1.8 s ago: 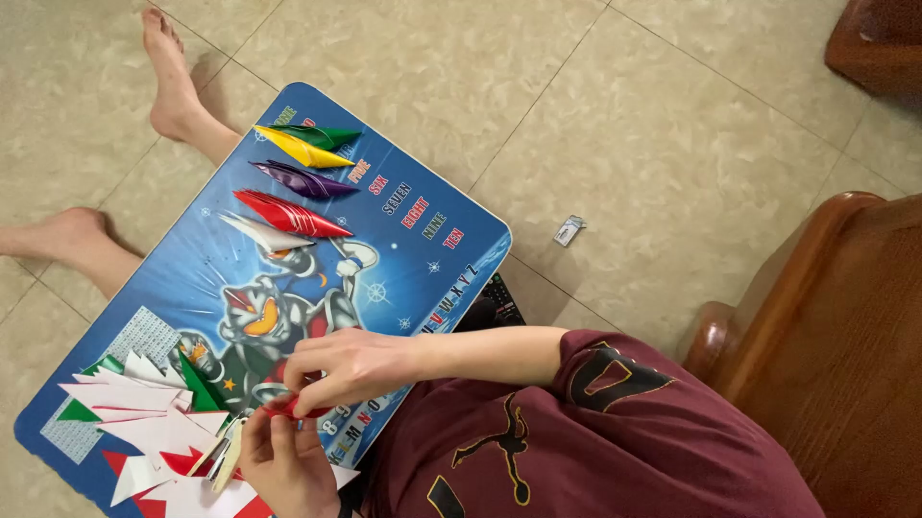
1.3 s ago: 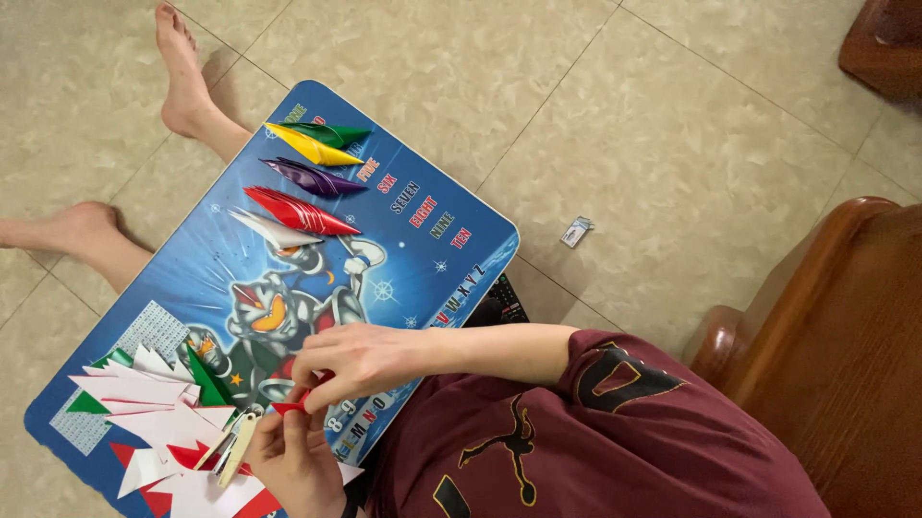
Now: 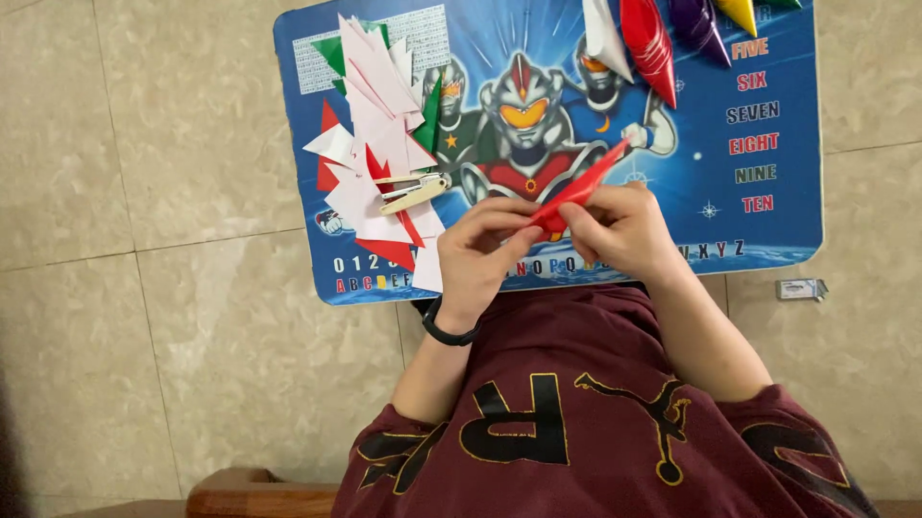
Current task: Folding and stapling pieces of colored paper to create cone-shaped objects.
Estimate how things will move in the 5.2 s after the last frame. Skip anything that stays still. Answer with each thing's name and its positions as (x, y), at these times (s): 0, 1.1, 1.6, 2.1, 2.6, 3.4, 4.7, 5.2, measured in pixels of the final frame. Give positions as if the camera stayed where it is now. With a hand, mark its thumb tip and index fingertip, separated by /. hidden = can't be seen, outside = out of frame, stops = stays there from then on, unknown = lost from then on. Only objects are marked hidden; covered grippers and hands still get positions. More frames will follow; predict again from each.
red paper cone: (576, 191) (574, 202) (576, 205) (584, 178) (582, 183) (503, 187) (437, 156) (471, 163)
cream stapler: (412, 191) (412, 191) (412, 191) (412, 191) (412, 191) (412, 191) (476, 193) (480, 195)
left hand: (533, 236)/(529, 223) (539, 236)/(532, 223) (540, 239)/(534, 227) (532, 218)/(530, 198) (529, 218)/(524, 201) (454, 219)/(451, 211) (399, 192)/(401, 181) (429, 202)/(423, 189)
right hand: (565, 208)/(563, 224) (555, 234)/(557, 225) (557, 236)/(555, 227) (551, 211)/(552, 198) (548, 209)/(543, 202) (486, 211)/(484, 201) (469, 207)/(460, 166) (471, 216)/(462, 175)

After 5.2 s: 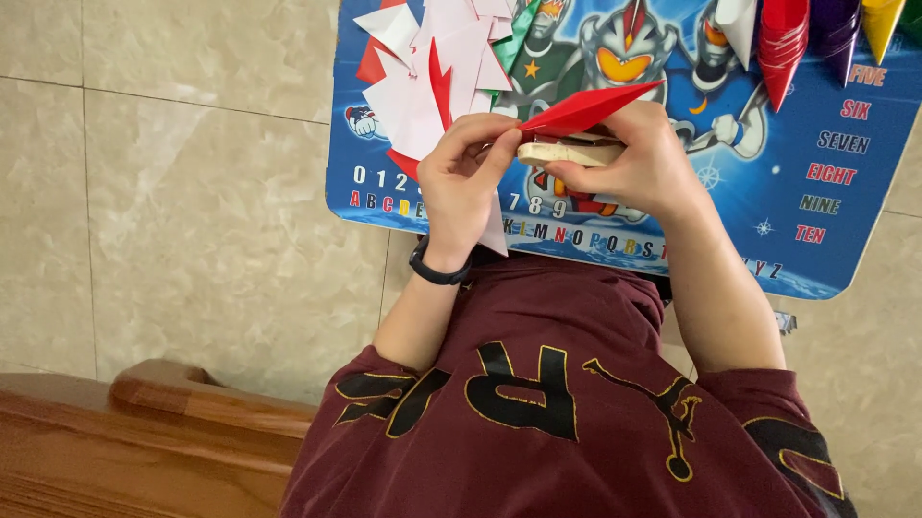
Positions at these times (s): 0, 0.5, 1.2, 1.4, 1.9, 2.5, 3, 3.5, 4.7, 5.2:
red paper cone: (581, 109) (574, 105) (474, 86) (508, 90) (590, 119) (581, 141) (593, 146) (587, 130) (555, 87) (601, 106)
cream stapler: (568, 150) (566, 146) (523, 149) stops
stack of red paper cones: (781, 46) (781, 46) (781, 46) (781, 46) (781, 46) (781, 46) (764, 28) (784, 34) (714, 73) (798, 85)
left hand: (513, 141)/(511, 124) (532, 160)/(518, 122) (442, 134)/(445, 114) (471, 147)/(466, 118) (547, 186)/(555, 136) (566, 191)/(565, 142) (574, 191)/(575, 146) (576, 183)/(575, 127) (586, 149)/(583, 106) (596, 154)/(595, 128)
right hand: (554, 171)/(558, 122) (552, 163)/(556, 120) (512, 172)/(523, 123) (539, 163)/(549, 140) (567, 187)/(572, 167) (730, 94)/(774, 34) (735, 90)/(796, 23) (757, 82)/(820, 28) (672, 145)/(731, 110) (683, 146)/(824, 113)

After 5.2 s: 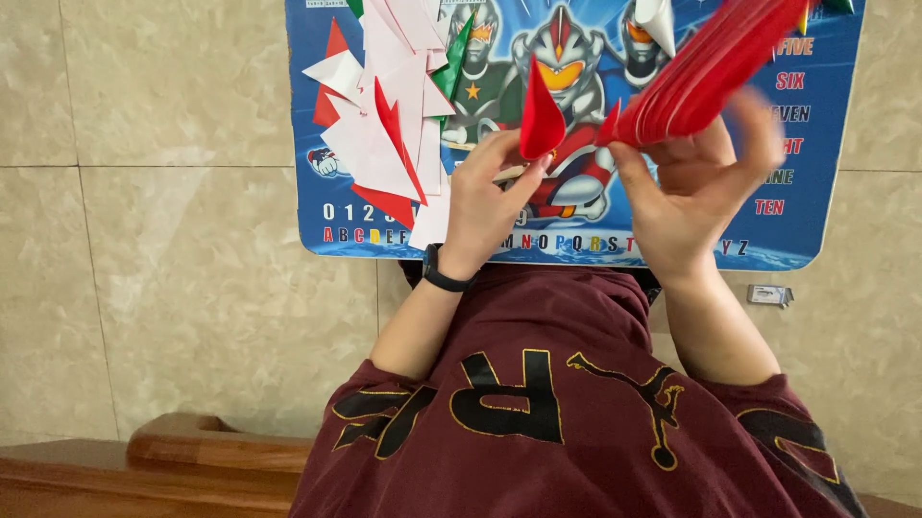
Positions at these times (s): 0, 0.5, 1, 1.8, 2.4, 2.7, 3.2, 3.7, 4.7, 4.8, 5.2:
stack of red paper cones: (706, 72) (582, 105) (576, 112) (580, 148) (582, 149) (593, 160) (596, 177) (544, 107) (690, 42) (690, 45) (703, 47)
left hand: (544, 160)/(539, 136) (545, 169)/(542, 130) (545, 187)/(548, 128) (598, 219)/(573, 114) (565, 202)/(568, 146) (571, 215)/(573, 145) (581, 225)/(584, 159) (544, 164)/(535, 119) (529, 184)/(531, 140) (518, 182)/(521, 143) (441, 167)/(448, 154)
right hand: (616, 143)/(730, 96) (563, 168)/(574, 148) (558, 176)/(566, 155) (610, 128)/(598, 110) (585, 198)/(578, 178) (576, 216)/(575, 207) (588, 216)/(582, 215) (556, 213)/(566, 154) (694, 70)/(719, 38) (710, 78)/(733, 52) (711, 79)/(723, 77)

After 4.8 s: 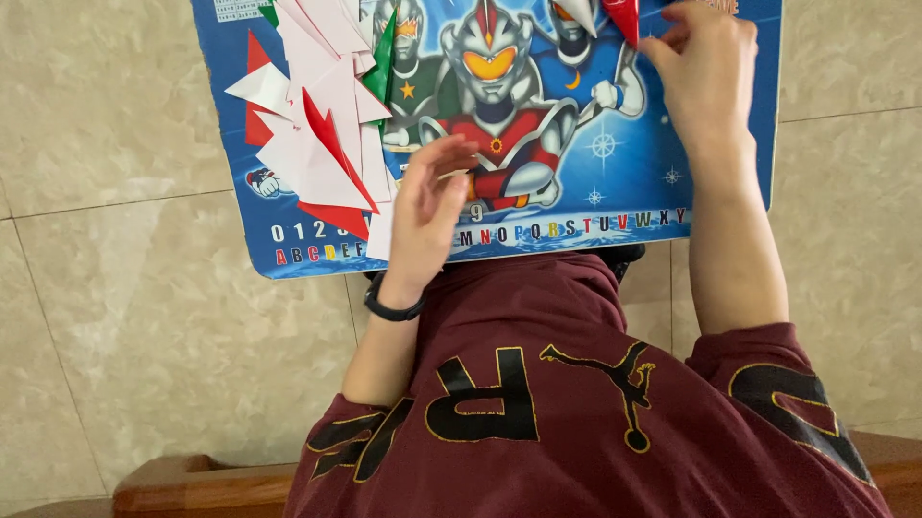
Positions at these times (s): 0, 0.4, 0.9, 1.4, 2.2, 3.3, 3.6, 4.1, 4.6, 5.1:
cream stapler: (405, 174) (405, 174) (405, 174) (405, 174) (346, 193) (351, 179) (351, 185) (358, 188) (372, 192) (372, 192)
stack of red paper cones: (622, 17) (635, 17) (617, 1) outside stops
red paper sheet with white back: (326, 147) (326, 147) (326, 147) (324, 152) (313, 153) (316, 147) (315, 153) (274, 158) (390, 135) (553, 134)
left hand: (465, 181)/(462, 140) (384, 176)/(391, 160) (354, 185)/(357, 169) (342, 133)/(295, 114) (285, 124)/(278, 108) (297, 134)/(290, 114) (285, 137)/(282, 118) (226, 151)/(217, 135) (425, 184)/(426, 157) (536, 204)/(558, 163)
right hand: (648, 48)/(667, 19) (649, 49)/(661, 45) (613, 37)/(622, 37) (544, 105)/(554, 106) (379, 204)/(356, 169) (374, 201)/(328, 162) (373, 204)/(336, 167) (359, 211)/(345, 173) (442, 164)/(416, 120) (596, 171)/(587, 157)

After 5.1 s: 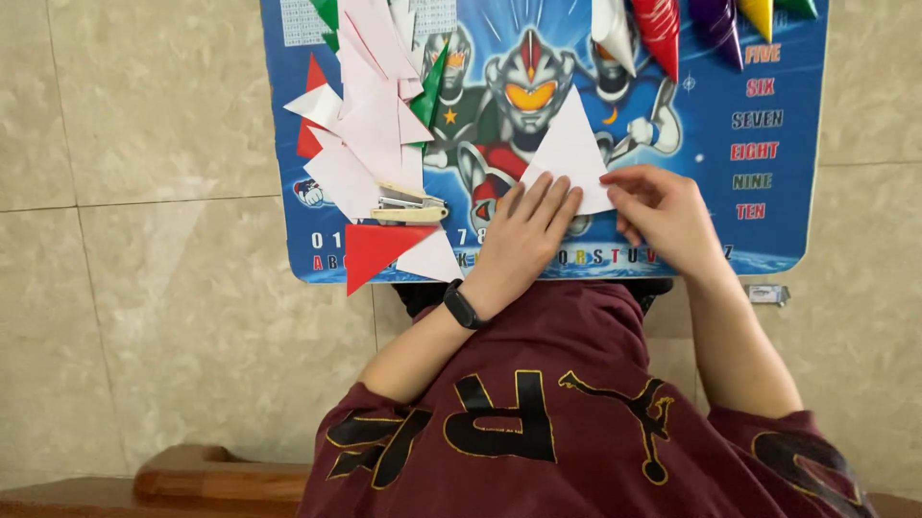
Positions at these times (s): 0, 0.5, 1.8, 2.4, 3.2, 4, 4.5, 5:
red paper sheet with white back: (569, 158) (547, 174) (554, 194) (550, 211) (553, 227) (561, 213) (564, 205) (558, 215)
left hand: (552, 225)/(574, 186) (555, 232)/(563, 204) (543, 201)/(524, 153) (545, 212)/(537, 168) (549, 221)/(544, 214) (545, 220)/(542, 214) (524, 209)/(519, 199) (554, 230)/(546, 216)
right hand: (612, 195)/(604, 181) (580, 224)/(579, 208) (566, 198)/(580, 157) (546, 196)/(567, 132) (562, 189)/(567, 192) (581, 178)/(582, 190) (619, 172)/(619, 175) (558, 236)/(577, 219)

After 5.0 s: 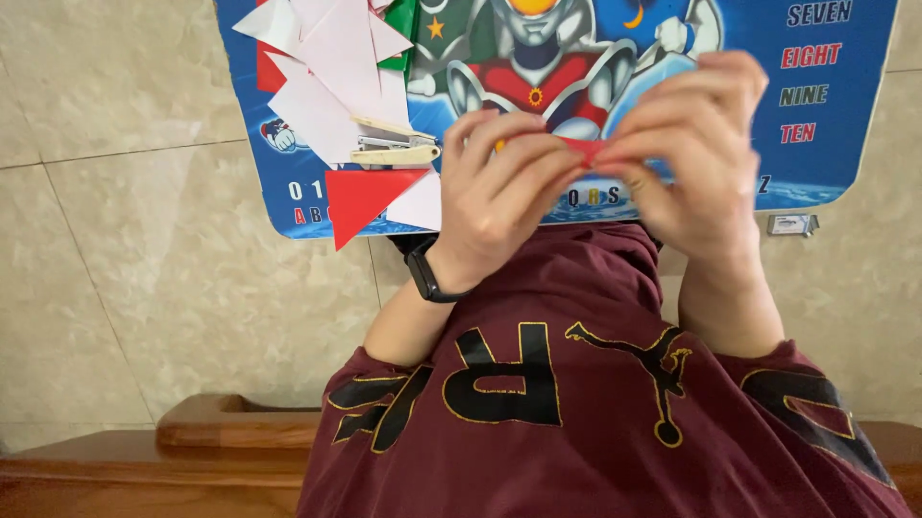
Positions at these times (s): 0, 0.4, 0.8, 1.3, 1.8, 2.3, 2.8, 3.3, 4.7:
red paper sheet with white back: (583, 150) (668, 96) (584, 134) (577, 165) (555, 134) (572, 187) (591, 135) (560, 117) (551, 109)
left hand: (577, 169)/(570, 152) (532, 142)/(526, 131) (535, 116)/(568, 114) (573, 174)/(569, 165) (561, 162)/(558, 123) (563, 175)/(569, 163) (548, 158)/(549, 151) (611, 183)/(612, 130) (564, 143)/(589, 98)
right hand: (581, 175)/(608, 154) (722, 74)/(738, 83) (561, 206)/(570, 202) (576, 153)/(581, 135) (596, 116)/(576, 85) (589, 122)/(589, 114) (660, 51)/(670, 69) (653, 81)/(663, 78) (607, 126)/(615, 114)

